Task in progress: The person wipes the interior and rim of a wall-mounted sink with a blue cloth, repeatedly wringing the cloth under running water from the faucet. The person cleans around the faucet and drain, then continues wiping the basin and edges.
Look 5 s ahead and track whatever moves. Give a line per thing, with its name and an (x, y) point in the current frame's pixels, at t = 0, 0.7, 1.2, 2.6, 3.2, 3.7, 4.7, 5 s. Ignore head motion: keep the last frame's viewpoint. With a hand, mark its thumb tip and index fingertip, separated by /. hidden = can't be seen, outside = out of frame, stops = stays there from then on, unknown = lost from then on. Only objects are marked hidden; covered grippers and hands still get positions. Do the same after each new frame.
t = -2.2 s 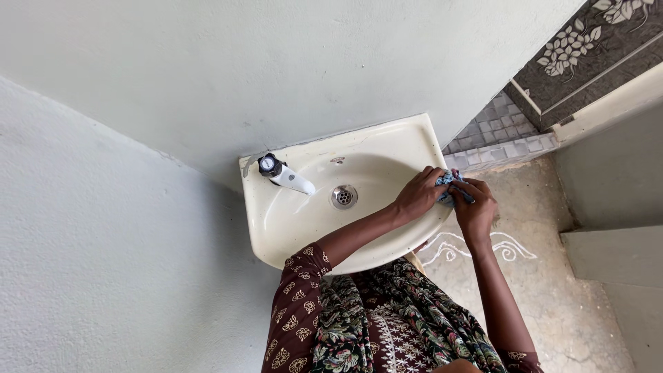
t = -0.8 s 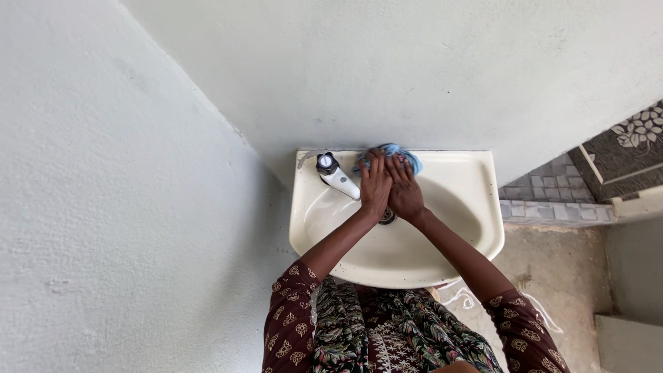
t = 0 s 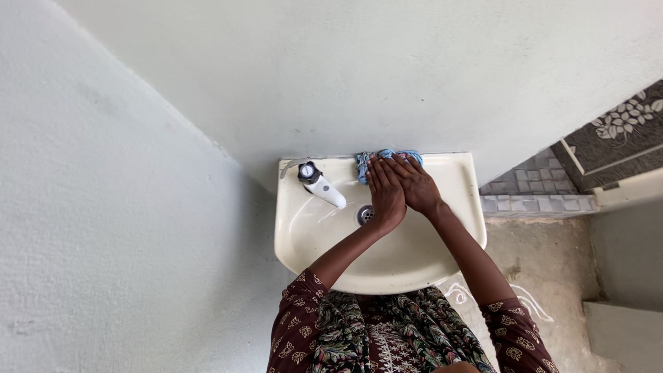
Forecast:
blue patterned cloth: (385, 161) (447, 174) (458, 196) (409, 170) (365, 175) (430, 177) (424, 173) (471, 201)
left hand: (395, 188)/(381, 161) (438, 214)/(459, 176) (425, 208)/(457, 189) (382, 193)/(395, 173) (367, 223)/(356, 193) (409, 187)/(427, 170) (415, 188)/(420, 175) (453, 210)/(474, 210)
right hand: (394, 182)/(382, 163) (461, 198)/(456, 181) (454, 222)/(454, 197) (402, 191)/(413, 163) (386, 195)/(362, 182) (440, 194)/(438, 173) (433, 190)/(431, 186) (470, 230)/(469, 226)

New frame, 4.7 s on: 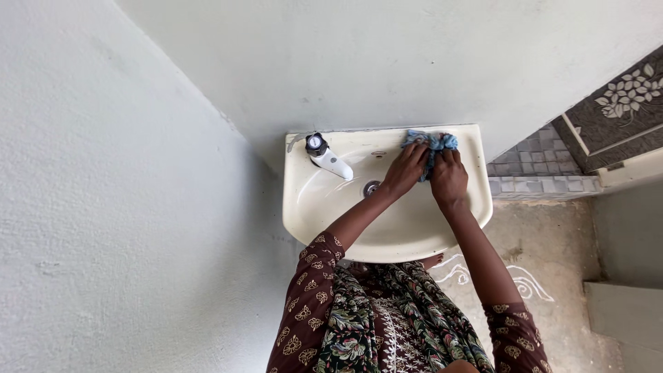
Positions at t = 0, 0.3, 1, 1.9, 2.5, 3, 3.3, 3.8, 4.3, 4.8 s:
blue patterned cloth: (431, 147) (476, 178) (411, 147) (328, 179) (328, 226) (413, 213) (352, 220) (389, 202) (395, 202) (356, 217)
left hand: (421, 163)/(427, 149) (457, 187)/(477, 187) (396, 162)/(403, 143) (327, 202)/(323, 191) (344, 252)/(331, 239) (427, 249)/(410, 230) (370, 246)/(355, 232) (380, 223)/(376, 199) (372, 217)/(374, 196) (351, 241)/(348, 236)
right hand: (439, 164)/(437, 160) (473, 205)/(472, 201) (422, 176)/(429, 146) (331, 196)/(335, 168) (343, 244)/(330, 221) (416, 232)/(422, 232) (367, 228)/(358, 218) (405, 208)/(393, 189) (409, 223)/(409, 193) (359, 239)/(344, 221)

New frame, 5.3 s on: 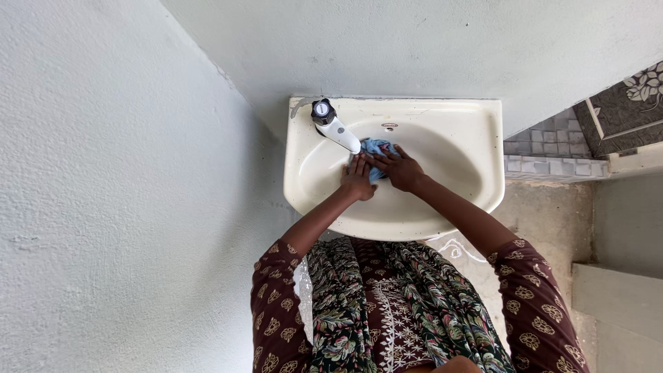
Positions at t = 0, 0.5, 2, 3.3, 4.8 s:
blue patterned cloth: (376, 156) (409, 193) (339, 198) (501, 177) (493, 191)
left hand: (375, 187)/(366, 161) (407, 213)/(392, 224) (330, 223)/(329, 202) (476, 218)/(498, 180) (476, 226)/(509, 200)
right hand: (387, 174)/(366, 156) (404, 214)/(398, 199) (348, 228)/(334, 196) (491, 203)/(513, 175) (493, 213)/(505, 201)

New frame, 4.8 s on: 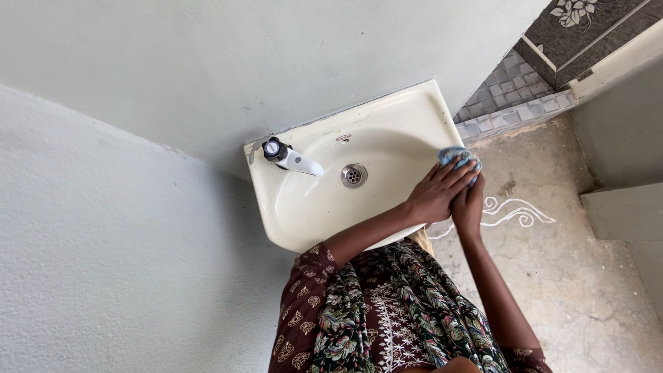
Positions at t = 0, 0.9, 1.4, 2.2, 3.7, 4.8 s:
blue patterned cloth: (458, 163) (311, 220) (369, 216) (329, 224) (309, 223) (419, 191)
left hand: (453, 202)/(473, 169) (314, 245)/(311, 230) (374, 243)/(369, 230) (327, 255)/(330, 231) (305, 241)/(304, 229) (421, 216)/(402, 193)
right hand: (465, 183)/(473, 168) (320, 249)/(312, 220) (387, 240)/(371, 217) (339, 252)/(327, 222) (306, 248)/(306, 218) (430, 197)/(425, 183)

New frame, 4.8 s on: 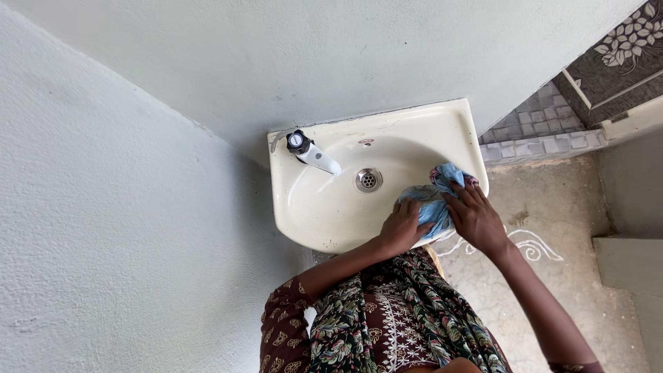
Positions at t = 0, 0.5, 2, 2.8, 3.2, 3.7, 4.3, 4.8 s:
blue patterned cloth: (436, 200) (383, 226) (297, 136) (304, 145) (293, 132) (290, 141) (301, 178) (291, 164)
left hand: (434, 225)/(418, 200) (370, 246)/(368, 217) (291, 168)/(290, 142) (302, 180)/(296, 157) (284, 160)/(287, 133) (284, 171)/(278, 145) (293, 216)/(285, 190) (284, 198)/(281, 172)
right hand: (448, 206)/(444, 192) (398, 233)/(392, 208) (298, 176)/(296, 149) (305, 181)/(301, 159) (293, 169)/(290, 142) (287, 169)/(283, 141) (292, 214)/(287, 181) (279, 194)/(288, 146)

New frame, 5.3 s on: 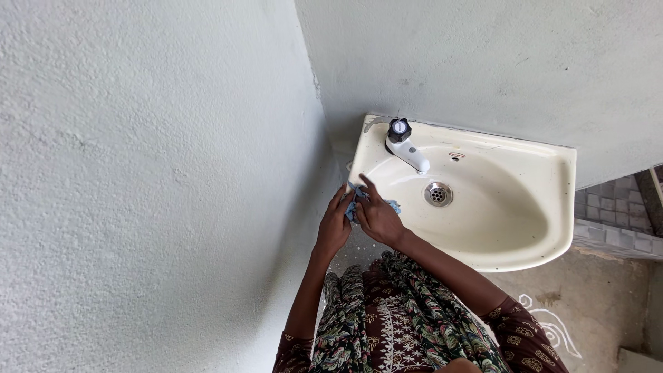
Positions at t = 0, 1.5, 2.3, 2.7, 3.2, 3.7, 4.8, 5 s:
blue patterned cloth: (365, 204) (378, 148) (375, 186) (375, 186) (381, 204) (465, 218) (469, 237) (491, 239)
left hand: (342, 217)/(352, 192) (348, 162)/(355, 141) (347, 213)/(350, 194) (352, 210)/(352, 189) (394, 230)/(370, 201) (471, 258)/(455, 229) (454, 276)/(445, 240) (482, 280)/(476, 247)
right hand: (357, 207)/(359, 197) (348, 153)/(365, 124) (351, 210)/(355, 175) (354, 207)/(358, 173) (370, 241)/(366, 203) (454, 242)/(451, 218) (455, 254)/(460, 234) (485, 250)/(493, 233)

